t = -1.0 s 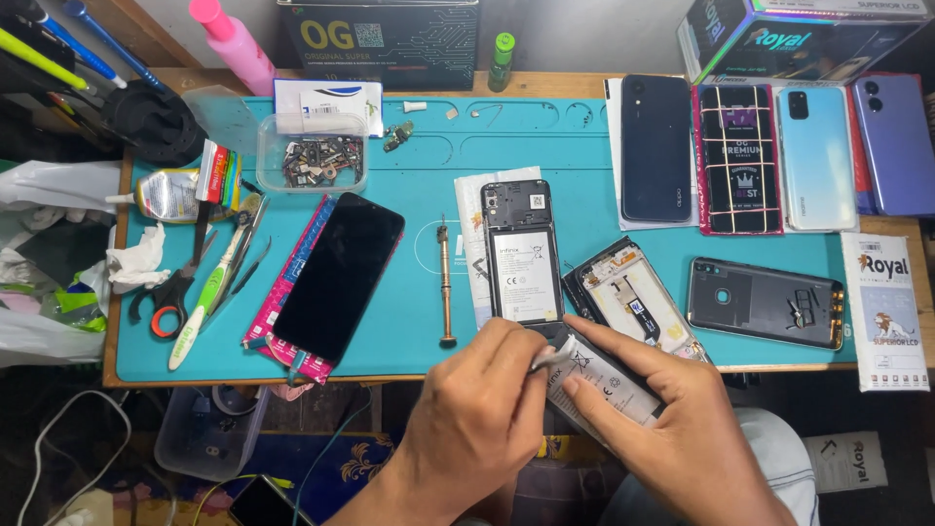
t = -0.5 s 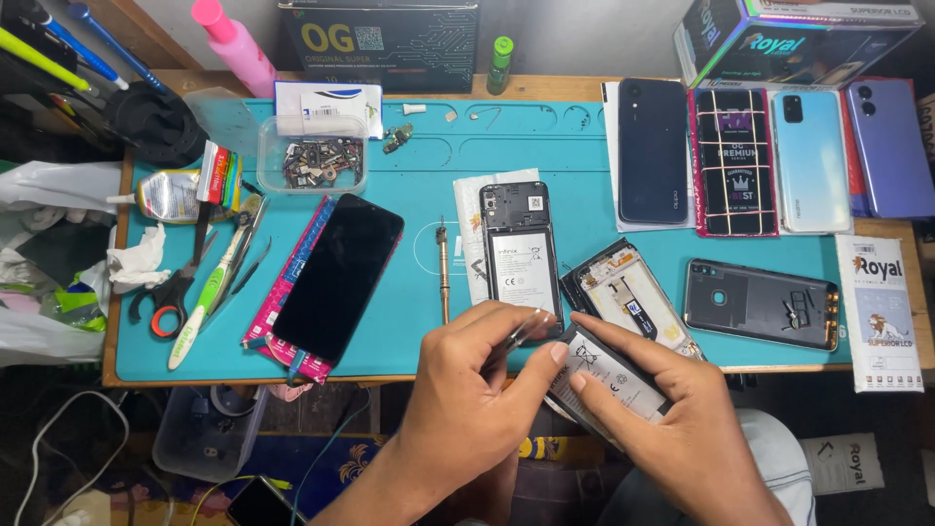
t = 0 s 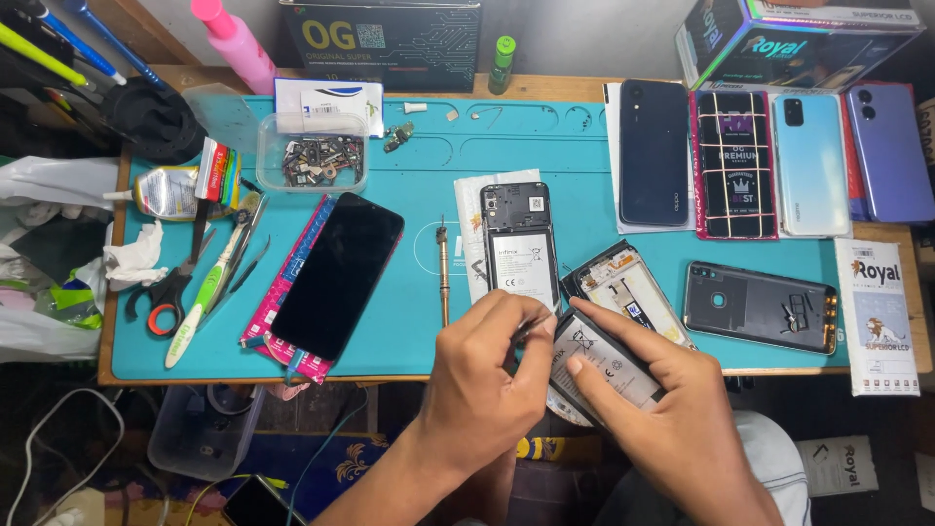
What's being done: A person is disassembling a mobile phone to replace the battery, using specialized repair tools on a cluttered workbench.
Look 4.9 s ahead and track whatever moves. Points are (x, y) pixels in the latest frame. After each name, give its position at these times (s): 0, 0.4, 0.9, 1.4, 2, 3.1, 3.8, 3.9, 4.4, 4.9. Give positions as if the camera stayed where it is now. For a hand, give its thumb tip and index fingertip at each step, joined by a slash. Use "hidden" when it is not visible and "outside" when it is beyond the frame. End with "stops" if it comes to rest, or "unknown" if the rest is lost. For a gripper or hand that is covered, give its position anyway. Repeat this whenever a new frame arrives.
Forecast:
Infinix phone battery with white label: (605, 370) (608, 364) (601, 368) (604, 374) (606, 383) (615, 383) (629, 382) stops
metal tweezers: (526, 329) (518, 328) (513, 305) (499, 320) (508, 326) (512, 342) (531, 355) (533, 362) (543, 366) (546, 368)
left hand: (538, 324)/(541, 332) (562, 315)/(565, 307) (555, 304)/(551, 326) (558, 323)/(553, 338) (553, 322)/(554, 345) (558, 334)/(556, 365) (541, 357)/(545, 353) (548, 364)/(547, 356) (551, 369)/(553, 370) (552, 370)/(552, 368)
right hand: (574, 364)/(572, 304) (582, 353)/(580, 295) (581, 358)/(579, 296) (579, 366)/(573, 308) (579, 383)/(569, 324) (597, 379)/(585, 320) (610, 368)/(603, 311) (613, 370)/(603, 311) (610, 372)/(600, 314) (606, 379)/(591, 320)

